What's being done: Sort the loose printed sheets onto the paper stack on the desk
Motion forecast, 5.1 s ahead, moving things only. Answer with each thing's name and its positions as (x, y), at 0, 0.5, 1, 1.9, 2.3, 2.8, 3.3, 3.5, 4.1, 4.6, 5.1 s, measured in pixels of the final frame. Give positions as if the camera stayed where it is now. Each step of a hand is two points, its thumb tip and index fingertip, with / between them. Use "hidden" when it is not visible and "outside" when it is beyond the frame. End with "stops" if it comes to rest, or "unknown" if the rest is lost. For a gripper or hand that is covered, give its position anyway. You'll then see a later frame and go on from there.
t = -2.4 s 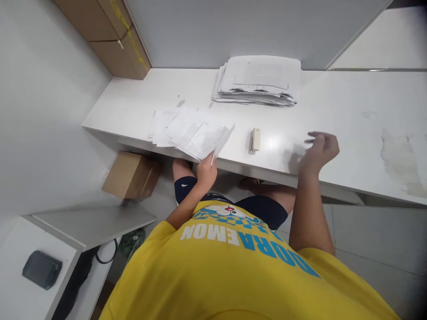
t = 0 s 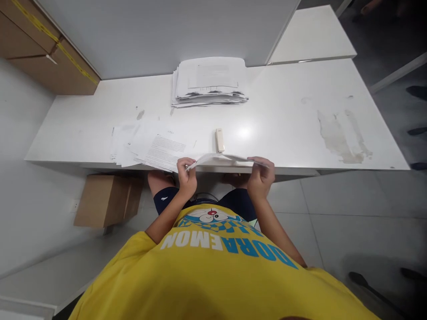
sparsely printed sheets with a dashed line: (223, 160) (230, 160) (241, 153) (240, 163) (243, 156) (244, 155) (294, 101) (243, 73) (216, 77) (208, 76) (208, 76)
left hand: (192, 168)/(190, 165) (197, 173)/(194, 163) (225, 158)/(227, 141) (222, 159)/(229, 148) (220, 154)/(225, 140) (225, 160)/(224, 142) (223, 157)/(222, 140) (222, 157)/(222, 140) (220, 158)/(222, 143) (221, 163)/(227, 145) (175, 177)/(188, 167)
right hand: (254, 165)/(253, 162) (255, 170)/(254, 169) (265, 162)/(262, 161) (266, 166)/(263, 164) (270, 163)/(268, 157) (269, 162)/(267, 158) (305, 122)/(309, 125) (263, 83)/(260, 82) (239, 72)/(240, 66) (245, 91)/(237, 80) (202, 178)/(201, 176)

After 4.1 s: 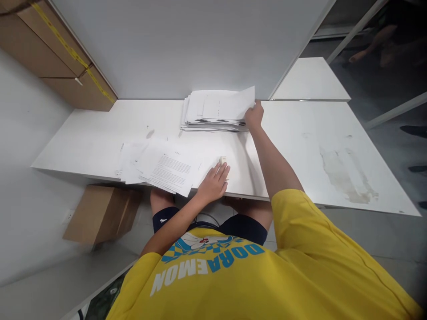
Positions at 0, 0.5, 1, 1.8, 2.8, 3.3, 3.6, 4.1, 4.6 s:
sheets printed with text paragraphs: (171, 171) (171, 171) (177, 176) (195, 190) (203, 188) (200, 189) (190, 188) (186, 189) (186, 186)
left hand: (227, 183)/(229, 167) (228, 188)/(235, 171) (180, 197)/(194, 188) (171, 194)/(177, 181) (180, 195)/(188, 186) (181, 197)/(189, 191) (193, 206)/(200, 198) (165, 182)/(157, 170) (168, 182)/(163, 173)
right hand: (248, 103)/(249, 98) (254, 122)/(247, 112) (208, 202)/(206, 199) (210, 201)/(211, 195) (216, 199)/(217, 196) (214, 200)/(215, 196) (202, 199)/(202, 192) (197, 196)/(197, 187) (196, 196)/(196, 191)

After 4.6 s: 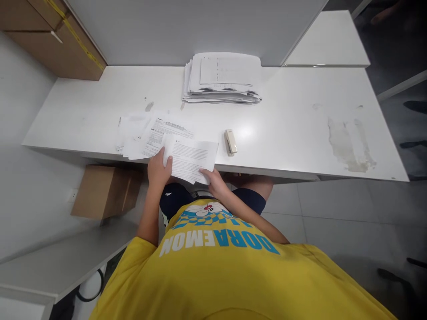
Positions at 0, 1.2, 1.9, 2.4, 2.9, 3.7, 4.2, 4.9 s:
sheets printed with text paragraphs: (189, 159) (205, 156) (211, 156) (228, 175) (256, 158) (284, 117) (257, 93) (231, 70)
printed form sheets with bold heading: (163, 135) (163, 135) (163, 135) (163, 135) (163, 135) (163, 135) (163, 135) (168, 150)
left hand: (170, 156)/(164, 148) (180, 148)/(181, 147) (187, 157)/(187, 158) (198, 162)/(193, 152) (245, 142)/(247, 132) (243, 146)/(242, 125) (239, 148)/(236, 125) (248, 151)/(244, 126)
right hand: (200, 169)/(199, 165) (232, 161)/(231, 157) (241, 161)/(240, 160) (254, 174)/(256, 167) (281, 160)/(285, 151) (325, 105)/(330, 91) unknown

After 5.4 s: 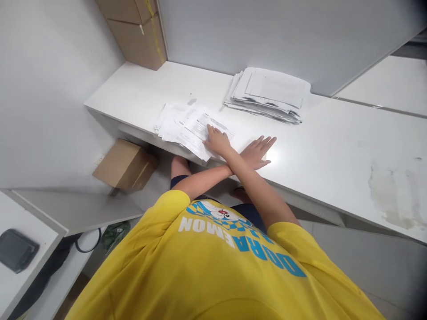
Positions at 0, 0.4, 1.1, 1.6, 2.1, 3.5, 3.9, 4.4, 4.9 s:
printed form sheets with bold heading: (206, 132) (214, 108) (386, 145) (290, 166) (278, 168) (276, 163) (275, 179) (276, 182) (285, 179)
left hand: (270, 162)/(276, 141) (275, 168)/(282, 152) (229, 139)/(233, 129) (236, 141)/(244, 138) (265, 165)/(264, 163) (249, 152)/(246, 151) (241, 150)/(244, 138) (275, 146)/(277, 144) (278, 148)/(276, 147)
right hand: (205, 142)/(208, 125) (227, 126)/(226, 114) (319, 177)/(306, 164) (282, 187)/(284, 172) (287, 188)/(284, 174) (301, 172)/(296, 170) (301, 193)/(299, 191) (307, 188)/(306, 187) (316, 186)/(314, 185)

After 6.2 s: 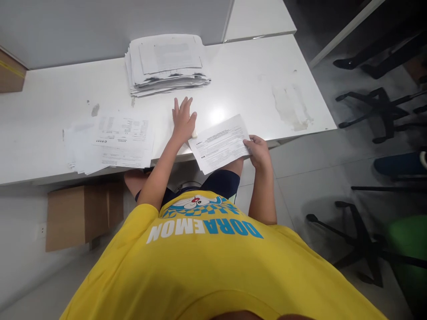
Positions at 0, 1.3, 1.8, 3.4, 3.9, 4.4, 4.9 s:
printed form sheets with bold heading: (220, 145) (219, 138) (218, 139) (201, 28) (176, 63) stops
left hand: (198, 112)/(195, 102) (206, 119)/(204, 108) (197, 113)/(196, 101) (182, 123)/(180, 119) (179, 122)/(181, 118) (185, 127)/(184, 120) (190, 142)/(186, 129)
right hand: (243, 140)/(243, 139) (240, 141)/(241, 139) (240, 141)/(240, 140) (224, 43)/(205, 51) unknown

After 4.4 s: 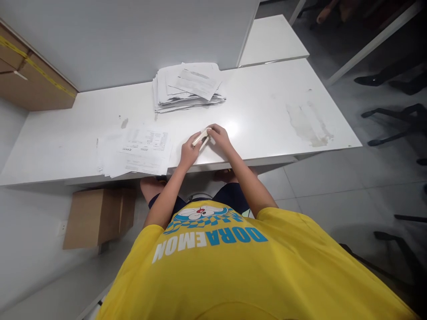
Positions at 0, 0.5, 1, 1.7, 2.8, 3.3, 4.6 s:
cream stapler: (202, 138) (197, 145) stops
printed invoice sheets with tables: (145, 150) (145, 150) (142, 152) (175, 154) (191, 164) (194, 166) (194, 147)
left hand: (202, 139)/(201, 133) (205, 153)/(202, 141) (159, 151)/(148, 143) (168, 171)/(170, 161) (160, 158)/(163, 146) (158, 157)/(159, 147) (170, 153)/(168, 143)
right hand: (207, 129)/(206, 132) (204, 140)/(198, 131) (216, 139)/(211, 128) (175, 166)/(176, 167) (200, 171)/(193, 166) (216, 167)/(206, 167) (211, 154)/(210, 151)

